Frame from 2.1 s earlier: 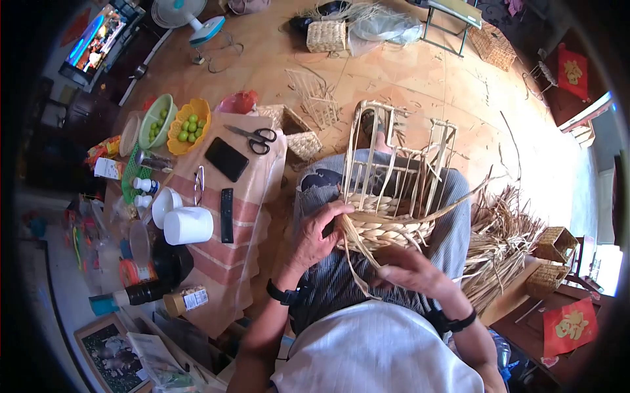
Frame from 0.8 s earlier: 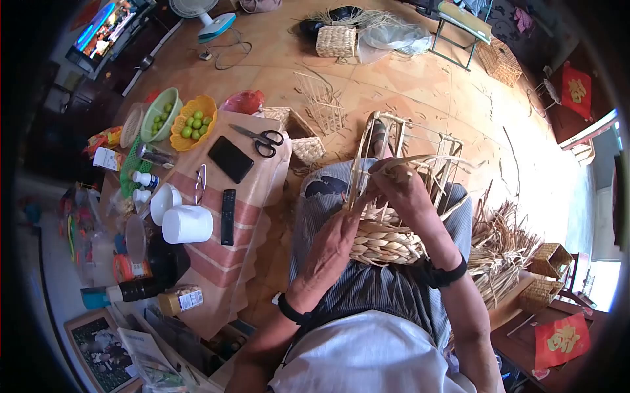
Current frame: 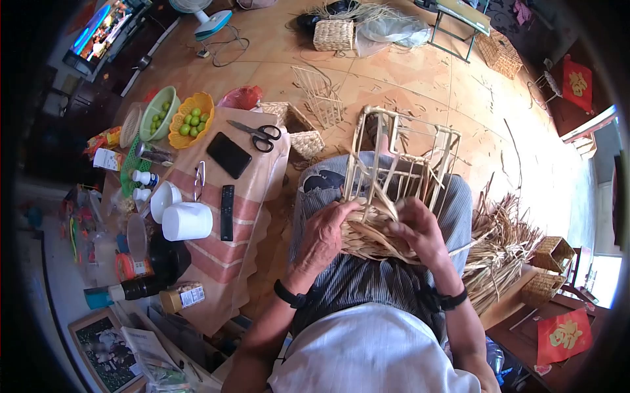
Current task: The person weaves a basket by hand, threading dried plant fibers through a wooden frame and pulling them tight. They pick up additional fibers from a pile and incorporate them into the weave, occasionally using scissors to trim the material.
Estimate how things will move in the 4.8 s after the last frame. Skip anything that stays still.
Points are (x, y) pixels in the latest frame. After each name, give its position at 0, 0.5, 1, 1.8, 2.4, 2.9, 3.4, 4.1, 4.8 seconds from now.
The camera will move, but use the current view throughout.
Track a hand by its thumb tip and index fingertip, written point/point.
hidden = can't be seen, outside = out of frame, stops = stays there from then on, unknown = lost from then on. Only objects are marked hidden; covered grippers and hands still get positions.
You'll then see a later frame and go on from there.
partly woven basket on a frame: (396, 189) (395, 197) (391, 187) (371, 193) (395, 189) stops
dried plant fiber strand: hidden hidden hidden hidden (489, 247) (438, 228) (430, 226) (428, 229) (448, 231)
left hand: (342, 218)/(358, 204) (338, 229)/(352, 221) (322, 219)/(337, 209) (321, 216)/(338, 205) (325, 201)/(345, 192) (351, 214)/(353, 201) (354, 211)/(358, 192) (351, 205)/(359, 188) (347, 219)/(353, 214)
right hand: (391, 223)/(395, 206) (413, 202)/(406, 222) (434, 256)/(422, 272) (454, 276)/(455, 274) (492, 253)/(491, 254) (412, 234)/(417, 231) (405, 240)/(411, 241) (393, 237)/(395, 234) (406, 235)/(414, 221)

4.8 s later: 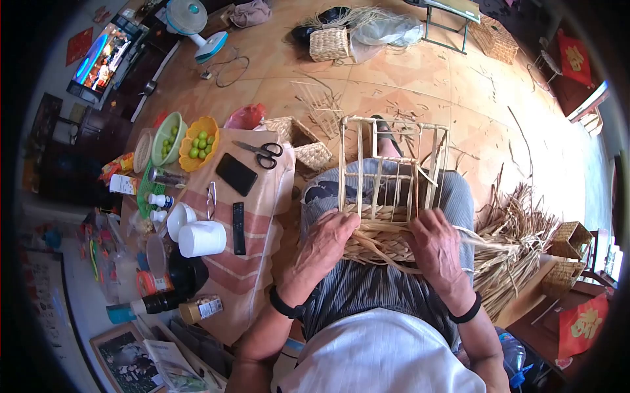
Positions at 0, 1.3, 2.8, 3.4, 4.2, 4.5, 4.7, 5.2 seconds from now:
partly woven basket on a frame: (390, 193) (390, 193) (391, 178) (390, 183) (390, 180) (391, 187) (392, 194) (387, 194)
dried plant fiber strand: (448, 231) (435, 230) hidden hidden hidden hidden hidden hidden
left hand: (347, 227)/(353, 222) (359, 228)/(358, 217) (368, 221)/(365, 224) (370, 219)/(366, 217) (370, 218)/(366, 213) (365, 224)/(370, 215) (358, 218)/(367, 210) (352, 221)/(358, 210)
right hand: (406, 238)/(413, 224) (497, 183)/(475, 189) (379, 202)/(377, 194) (392, 221)/(397, 214) (387, 227)/(387, 223) (392, 242)/(399, 245) (394, 251)/(396, 248) (424, 270)/(427, 265)

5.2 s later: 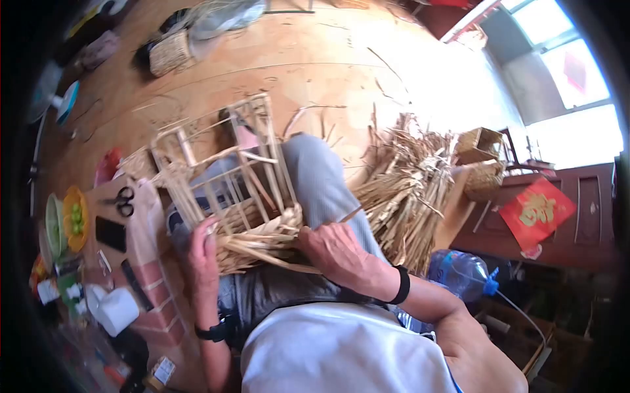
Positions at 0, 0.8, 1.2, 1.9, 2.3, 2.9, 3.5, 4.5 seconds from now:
dried plant fiber strand: hidden hidden hidden (394, 146) (322, 214) (309, 212) (314, 200) (318, 210)
left hand: (211, 235)/(212, 221) (213, 229)/(212, 221) (210, 232)/(212, 222) (220, 231)/(214, 213) (216, 229)/(216, 214) (215, 225)/(213, 198) (219, 236)/(218, 229) (230, 228)/(233, 219)
right hand: (310, 249)/(312, 243) (375, 222)/(374, 218) (357, 264)/(360, 266) (397, 149)/(394, 134) (252, 215)/(256, 207) (233, 214)/(241, 210) (257, 228)/(250, 212) (271, 242)/(273, 224)

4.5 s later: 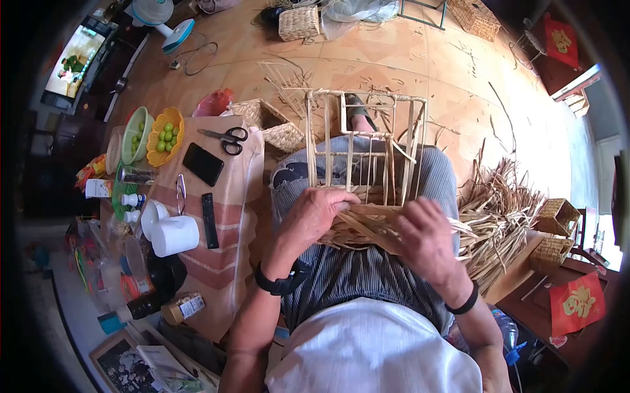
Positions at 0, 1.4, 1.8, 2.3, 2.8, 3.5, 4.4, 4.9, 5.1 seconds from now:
left hand: (350, 206)/(356, 199) (360, 218)/(350, 203) (360, 207)/(348, 201) (356, 206)/(347, 203) (361, 210)/(355, 204) (370, 202)/(359, 202) (355, 205)/(346, 209) (358, 206)/(350, 202) (359, 206)/(353, 200)
right hand: (386, 234)/(395, 218) (416, 164)/(423, 157) (406, 200)/(410, 193) (384, 162)/(383, 170) (366, 169)/(372, 165) (393, 193)/(399, 178) (377, 242)/(401, 241) (411, 218)/(403, 229) (413, 237)/(412, 243)

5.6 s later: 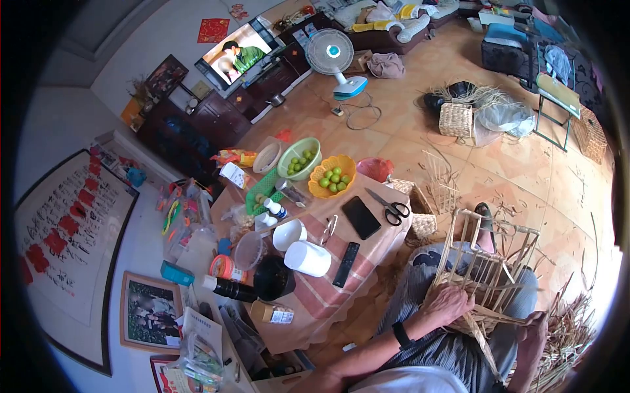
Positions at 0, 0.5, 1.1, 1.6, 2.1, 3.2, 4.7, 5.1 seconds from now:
left hand: (465, 305)/(470, 295) (470, 304)/(464, 300) (463, 307)/(474, 291) (465, 297)/(475, 292) (469, 298)/(475, 293) (460, 309)/(475, 299) (469, 314)/(478, 286) (471, 318)/(477, 299)
right hand: (547, 315)/(536, 316) (533, 336)/(526, 341) (473, 310)/(481, 301) (479, 311)/(481, 304) (485, 327)/(492, 314) (493, 338)/(488, 341) (490, 282)/(493, 279) (487, 281)/(490, 281)

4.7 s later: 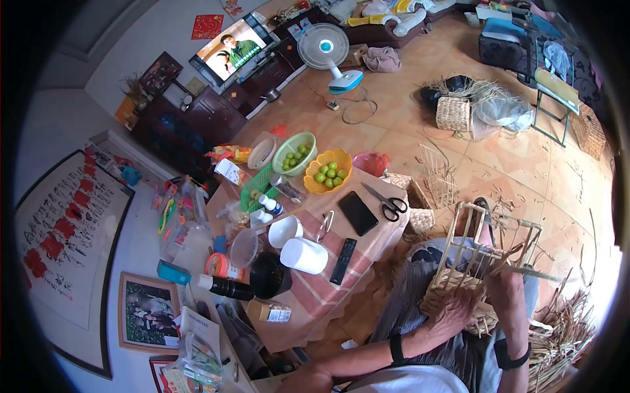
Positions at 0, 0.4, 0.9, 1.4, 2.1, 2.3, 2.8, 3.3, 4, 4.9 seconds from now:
left hand: (468, 311)/(478, 283) (470, 315)/(476, 296) (470, 319)/(478, 298) (478, 309)/(473, 305) (481, 284)/(475, 286) (480, 286)/(475, 286) (472, 297)/(472, 296) (475, 295)/(471, 296) (468, 281)/(485, 278) (481, 305)/(485, 292)
right hand: (490, 279)/(493, 276) (487, 278)/(490, 278) (493, 297)/(503, 284) (495, 327)/(505, 321) (505, 307)/(501, 309) (482, 322)/(483, 323) (485, 327)/(491, 332) (497, 337)/(494, 338) (483, 343)/(485, 338) (553, 308)/(529, 306)

